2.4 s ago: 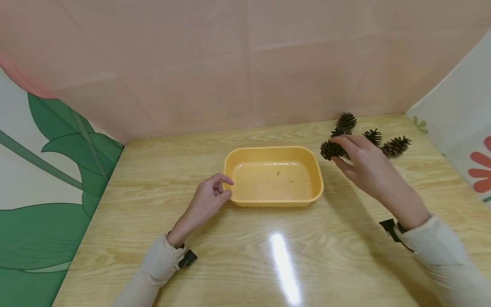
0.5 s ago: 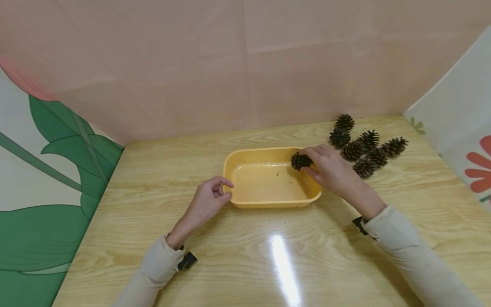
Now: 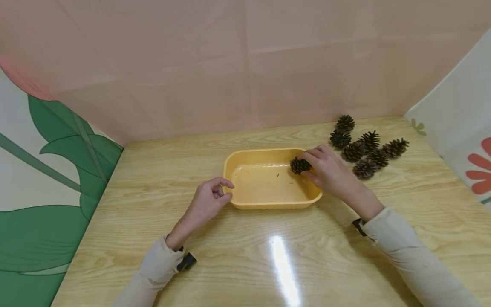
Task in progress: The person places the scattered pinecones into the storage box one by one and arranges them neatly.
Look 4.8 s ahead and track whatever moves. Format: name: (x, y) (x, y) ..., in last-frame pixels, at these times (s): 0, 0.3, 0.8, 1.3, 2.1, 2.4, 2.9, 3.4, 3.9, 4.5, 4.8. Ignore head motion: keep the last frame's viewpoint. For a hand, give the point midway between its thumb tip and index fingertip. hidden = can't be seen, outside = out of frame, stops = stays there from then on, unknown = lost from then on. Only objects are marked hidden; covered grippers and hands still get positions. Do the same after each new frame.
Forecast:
right hand: (309, 166) (309, 166) (311, 164) (321, 157) (347, 153) (355, 151) (359, 156) (366, 158) (370, 163) (369, 167) (369, 168)

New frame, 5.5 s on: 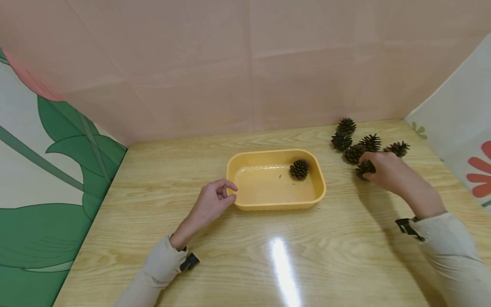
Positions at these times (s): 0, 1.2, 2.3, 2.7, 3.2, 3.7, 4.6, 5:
brown pinecone: (366, 169) (357, 165) (344, 162) (337, 165) (330, 170) (319, 177) (290, 185) (290, 185)
right hand: (371, 169) (361, 164) (350, 161) (345, 162) (338, 170) (326, 178) (322, 191) (323, 190)

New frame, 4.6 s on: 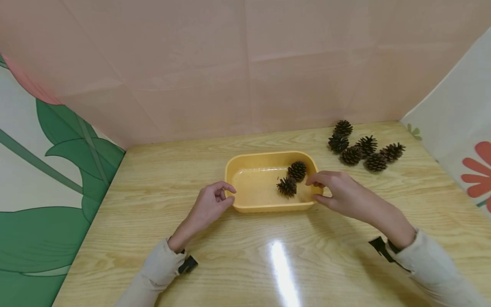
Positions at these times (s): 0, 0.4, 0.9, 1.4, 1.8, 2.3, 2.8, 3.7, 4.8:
right hand: (319, 192) (320, 191) (324, 183) (338, 173) (351, 166) (360, 163) (367, 160) (380, 160) (380, 164)

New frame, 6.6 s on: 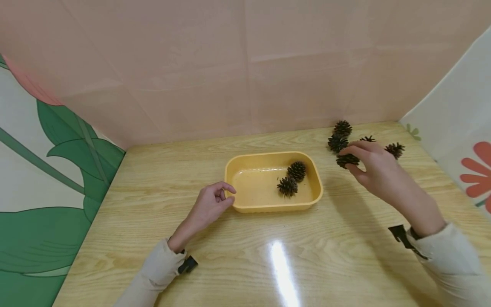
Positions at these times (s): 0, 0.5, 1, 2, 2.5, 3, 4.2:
brown pinecone: (348, 159) (337, 163) (325, 169) (308, 184) (308, 189) (297, 196) (297, 196)
right hand: (352, 161) (342, 165) (332, 172) (314, 186) (315, 191) (316, 192) (325, 174)

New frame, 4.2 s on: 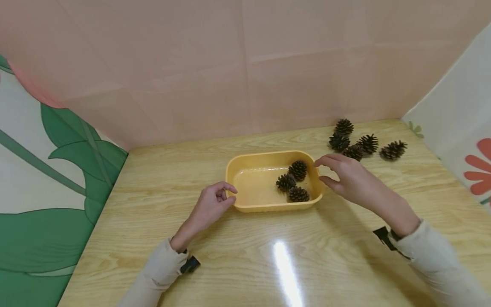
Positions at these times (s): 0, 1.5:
right hand: (326, 173) (338, 142)

